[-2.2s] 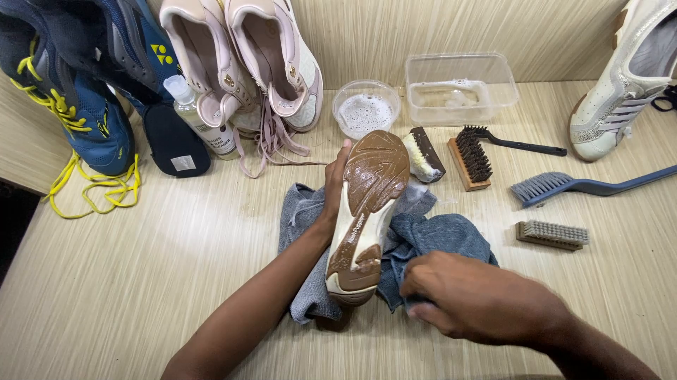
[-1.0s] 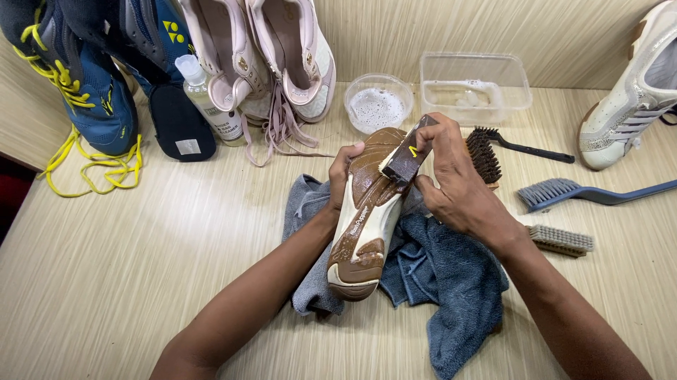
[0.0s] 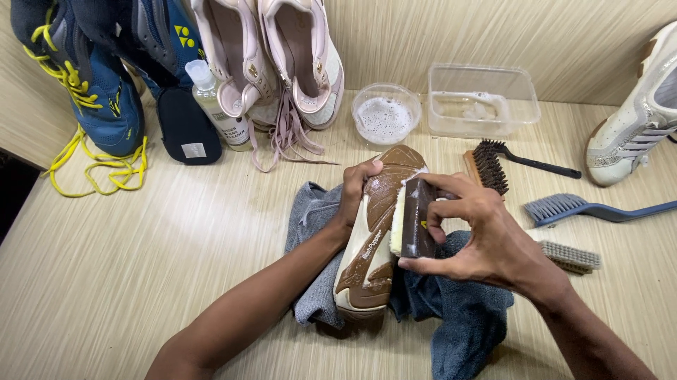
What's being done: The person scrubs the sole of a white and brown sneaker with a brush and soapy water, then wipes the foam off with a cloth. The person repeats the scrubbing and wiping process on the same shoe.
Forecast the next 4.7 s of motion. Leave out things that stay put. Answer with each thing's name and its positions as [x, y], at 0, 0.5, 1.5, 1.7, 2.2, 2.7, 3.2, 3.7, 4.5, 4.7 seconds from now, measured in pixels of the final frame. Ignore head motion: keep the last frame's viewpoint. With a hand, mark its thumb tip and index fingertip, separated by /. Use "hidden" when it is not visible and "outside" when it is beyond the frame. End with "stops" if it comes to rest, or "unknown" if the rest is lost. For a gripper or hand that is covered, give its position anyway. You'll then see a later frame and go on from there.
white sneaker with brown sole: [376, 234] [369, 234] [382, 256] [375, 261] [383, 254] stops
dark block brush with pale yellow bristles: [414, 218] [401, 208] [426, 204] [408, 236] [435, 205] [442, 192] [449, 180] [448, 185] [433, 198] [422, 201]
left hand: [379, 163]/[383, 183] [370, 156]/[406, 172] [408, 176]/[402, 215] [412, 177]/[406, 215] [407, 176]/[397, 216] [413, 174]/[404, 218] [403, 177]/[398, 215] [406, 176]/[401, 215] stops
right hand: [405, 268]/[446, 246] [378, 247]/[410, 215] [410, 223]/[415, 174] [392, 275]/[394, 228] [422, 224]/[432, 187] [427, 208]/[439, 175] [439, 194]/[448, 167] [436, 200]/[447, 168] [421, 221]/[431, 183] [416, 230]/[427, 194]

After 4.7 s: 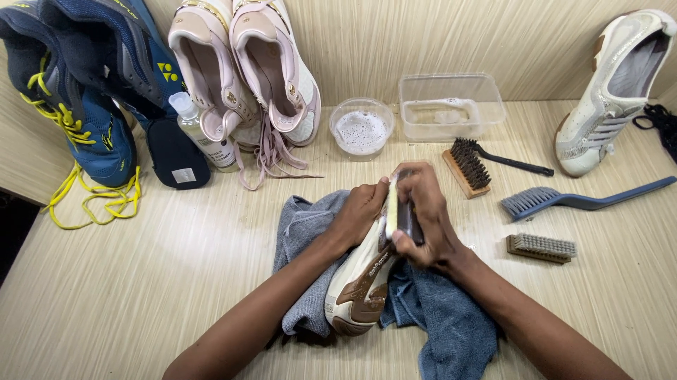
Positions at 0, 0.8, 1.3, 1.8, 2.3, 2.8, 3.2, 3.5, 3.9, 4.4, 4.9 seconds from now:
dark block brush with pale yellow bristles: [400, 208] [407, 174] [409, 166] [394, 178] [400, 182] [409, 166] [400, 170] [407, 171] [413, 177] [420, 177] [422, 174]
right hand: [395, 237]/[405, 201] [399, 184]/[416, 155] [396, 167]/[419, 146] [382, 192]/[397, 155] [394, 197]/[411, 164] [394, 171]/[416, 144] [391, 178]/[408, 148] [396, 186]/[415, 155] [403, 186]/[423, 162] [412, 188]/[430, 158] [410, 183]/[430, 158]

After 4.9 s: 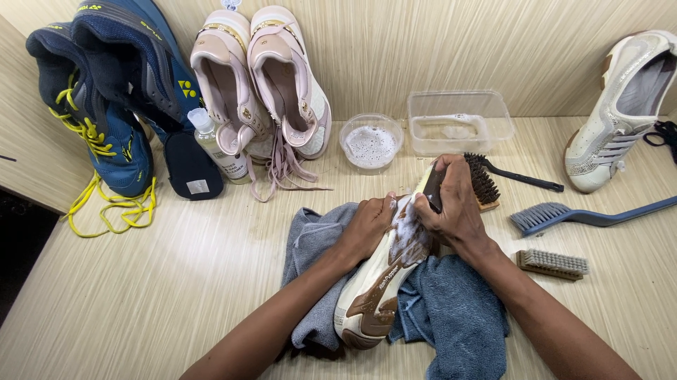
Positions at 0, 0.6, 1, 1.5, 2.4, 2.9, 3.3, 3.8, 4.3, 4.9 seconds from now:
dark block brush with pale yellow bristles: [431, 187] [415, 214] [425, 203] [432, 188] [421, 219] [426, 197] [428, 189] [428, 189] [420, 213] [431, 190]
right hand: [418, 195]/[438, 171] [402, 239]/[417, 198] [417, 218]/[430, 186] [421, 193]/[435, 172] [411, 238]/[421, 200] [417, 210]/[431, 179] [416, 197]/[432, 168] [418, 200]/[433, 169] [409, 230]/[418, 191] [420, 196]/[434, 170]

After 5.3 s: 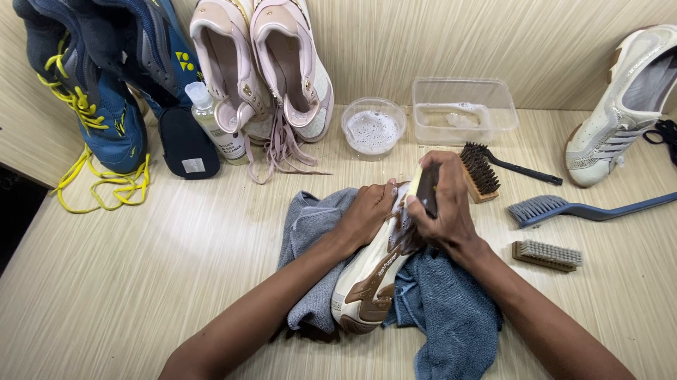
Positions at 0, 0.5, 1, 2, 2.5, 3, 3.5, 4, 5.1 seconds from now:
white sneaker with brown sole: [377, 259] [377, 259] [380, 255] [373, 260] [375, 253] [368, 242] [379, 244] [382, 242] [376, 244]
dark block brush with pale yellow bristles: [424, 187] [427, 196] [436, 175] [409, 211] [418, 191] [379, 240] [415, 168] [446, 116] [389, 228]
left hand: [391, 183]/[389, 219] [392, 184]/[389, 220] [392, 186]/[389, 220] [389, 183]/[386, 219] [390, 179]/[389, 216] [378, 168]/[384, 206] [380, 173]/[385, 206] [382, 169]/[369, 198] [378, 167]/[384, 200]
right hand: [409, 195]/[427, 159] [414, 208]/[428, 175] [421, 180]/[441, 154] [395, 230]/[409, 184] [408, 205]/[424, 177] [368, 271]/[381, 237] [396, 175]/[424, 149] [420, 112]/[463, 107] [374, 247]/[378, 201]

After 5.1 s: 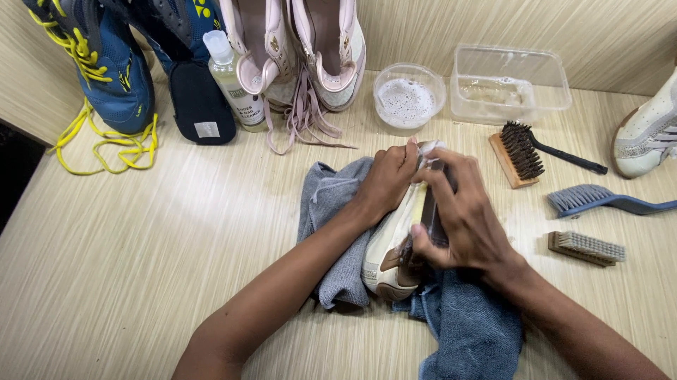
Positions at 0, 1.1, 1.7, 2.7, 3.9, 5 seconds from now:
white sneaker with brown sole: [402, 224] [402, 224] [400, 212] [403, 199] [403, 197] [409, 197]
dark block brush with pale yellow bristles: [427, 209] [440, 187] [438, 200] [424, 214] [439, 186] [464, 160]
left hand: [411, 141]/[412, 177] [419, 145]/[414, 182] [406, 132]/[411, 164] [424, 123]/[429, 143] [423, 122]/[427, 148] [423, 148]/[417, 131]
right hand: [409, 229]/[416, 179] [425, 205]/[447, 181] [415, 220]/[444, 193] [409, 244]/[432, 214] [423, 206]/[442, 179] [431, 173]/[466, 126]

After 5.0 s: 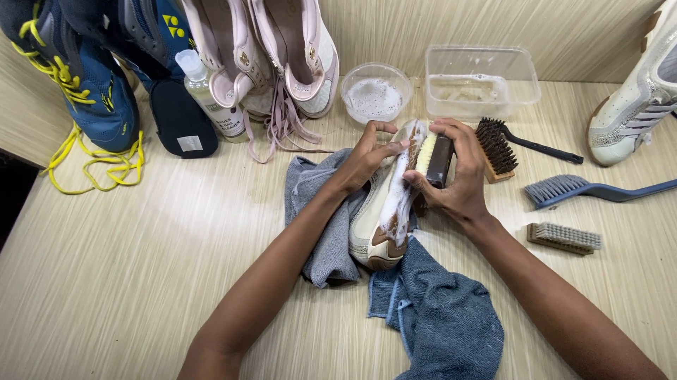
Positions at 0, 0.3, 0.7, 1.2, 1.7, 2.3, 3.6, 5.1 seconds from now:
dark block brush with pale yellow bristles: [435, 158] [445, 152] [435, 160] [419, 187] [443, 150] [453, 139] [408, 205] [415, 211]
left hand: [398, 148]/[394, 132] [413, 173]/[409, 129] [411, 135]/[420, 121] [418, 136]/[427, 132] [413, 146]/[424, 146] [413, 157]/[422, 155] [418, 157]/[418, 165] [418, 153]/[417, 159]
right hand: [403, 173]/[435, 125] [429, 171]/[461, 134] [412, 183]/[457, 113] [400, 222]/[440, 139] [425, 182]/[452, 120] [435, 161]/[462, 106] [390, 243]/[395, 186] [400, 252]/[401, 202]

